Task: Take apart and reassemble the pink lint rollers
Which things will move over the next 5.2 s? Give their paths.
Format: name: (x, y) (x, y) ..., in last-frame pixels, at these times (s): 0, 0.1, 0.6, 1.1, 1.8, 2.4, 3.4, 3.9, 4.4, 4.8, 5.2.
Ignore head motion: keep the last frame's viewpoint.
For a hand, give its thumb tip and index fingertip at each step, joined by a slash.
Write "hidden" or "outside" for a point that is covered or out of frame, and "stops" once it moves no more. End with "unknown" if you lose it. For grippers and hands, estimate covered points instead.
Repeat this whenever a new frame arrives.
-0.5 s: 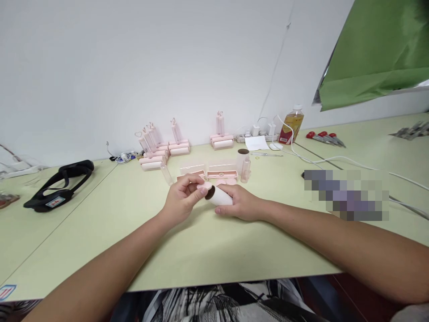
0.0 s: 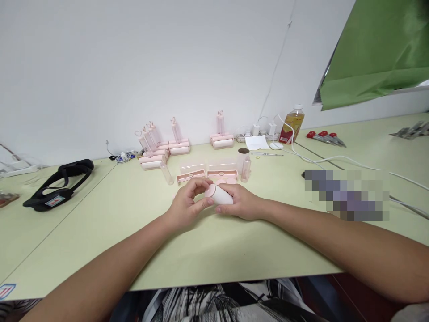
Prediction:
white lint roll: (220, 195) (220, 195) (221, 192) (220, 193) (221, 193) (229, 187) (224, 187) (218, 191) stops
round pink end cap: (210, 191) (210, 190) (214, 186) (213, 187) (213, 187) (228, 169) (228, 177) (218, 178) stops
round pink end cap: hidden hidden (198, 180) (200, 188) (202, 199) (213, 208) hidden hidden hidden hidden hidden
left hand: (213, 200)/(210, 189) (216, 206)/(208, 183) (202, 189)/(204, 174) (208, 200)/(207, 195) (206, 203)/(200, 204) (209, 206)/(203, 205) (214, 212)/(212, 204) stops
right hand: (215, 211)/(213, 200) (215, 210)/(214, 200) (215, 206)/(217, 198) (215, 208)/(216, 198) (215, 207)/(219, 199) (221, 184)/(223, 182) (220, 193)/(220, 177) (220, 195)/(220, 169) (338, 176)/(320, 170) (344, 183)/(324, 172) (350, 182)/(332, 173)

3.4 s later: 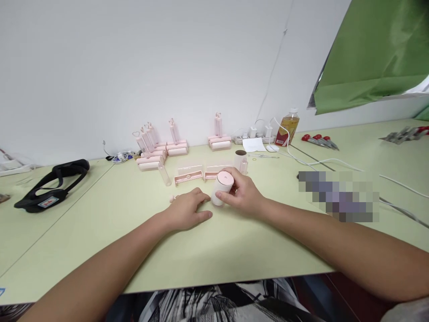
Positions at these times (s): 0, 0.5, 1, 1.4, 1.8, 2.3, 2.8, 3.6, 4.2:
round pink end cap: (226, 178) (216, 179) stops
right hand: (217, 194)/(217, 179) (217, 196)/(217, 170) (331, 178)/(315, 173) (337, 185)/(319, 174) (343, 184)/(326, 175) (346, 183)/(346, 186) (348, 185)/(342, 187) (355, 183)/(333, 178) (338, 184)/(320, 179)

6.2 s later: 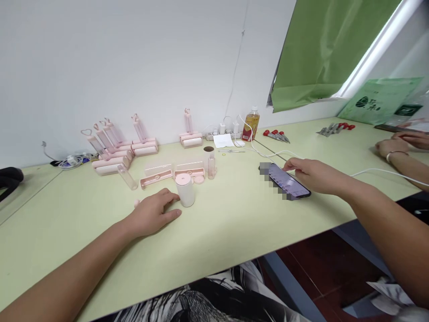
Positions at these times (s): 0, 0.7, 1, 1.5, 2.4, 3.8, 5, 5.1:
black smartphone: (285, 181) (285, 181) (285, 181) (285, 181) (285, 181) (285, 181) (279, 169) (280, 168)
right hand: (297, 174)/(285, 172) (299, 182)/(288, 183) unknown

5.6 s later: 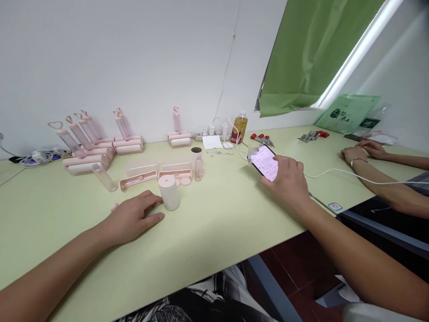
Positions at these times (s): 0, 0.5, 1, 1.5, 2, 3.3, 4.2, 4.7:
black smartphone: (267, 165) (271, 165) (272, 181) stops
right hand: (264, 175)/(272, 158) (266, 175)/(275, 157) (266, 180)/(274, 169) (282, 172)/(283, 171) (276, 175)/(280, 170) (280, 191)/(280, 176) (286, 179)/(289, 175) (283, 179)/(266, 170)

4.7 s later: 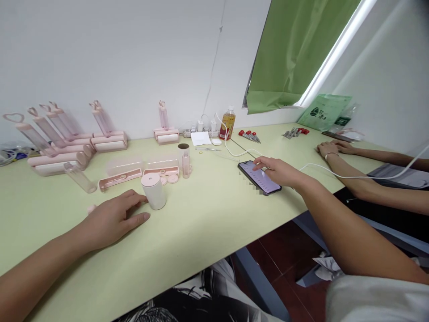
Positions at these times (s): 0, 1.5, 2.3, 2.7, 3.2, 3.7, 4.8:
right hand: (268, 174)/(253, 166) (265, 186)/(258, 160) (275, 176)/(270, 156) (267, 168)/(267, 155) (263, 165)/(256, 161) (260, 165)/(251, 163) (266, 164)/(258, 157)

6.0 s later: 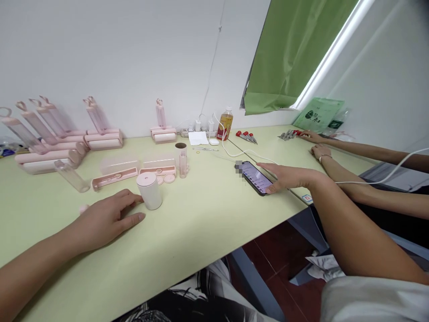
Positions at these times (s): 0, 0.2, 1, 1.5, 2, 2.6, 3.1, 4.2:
white lint roll: (149, 191) (149, 191) (149, 191) (149, 191) (149, 191) (149, 191) (153, 192) (160, 185)
round pink end cap: (146, 179) (146, 179) (146, 179) (146, 179) (146, 179) (146, 179) (154, 175) (164, 174)
left hand: (144, 213)/(146, 203) (144, 212)/(146, 203) (144, 213)/(146, 203) (145, 213)/(147, 203) (144, 213)/(146, 204) (142, 214)/(146, 205) (144, 216)/(146, 207) (104, 181)/(111, 182)
right hand: (264, 191)/(255, 164) (262, 185)/(259, 160) (262, 172)/(249, 162) (262, 173)/(248, 163) (263, 168)/(250, 159) (196, 182)/(180, 161) (152, 198)/(145, 173) (159, 197)/(154, 168)

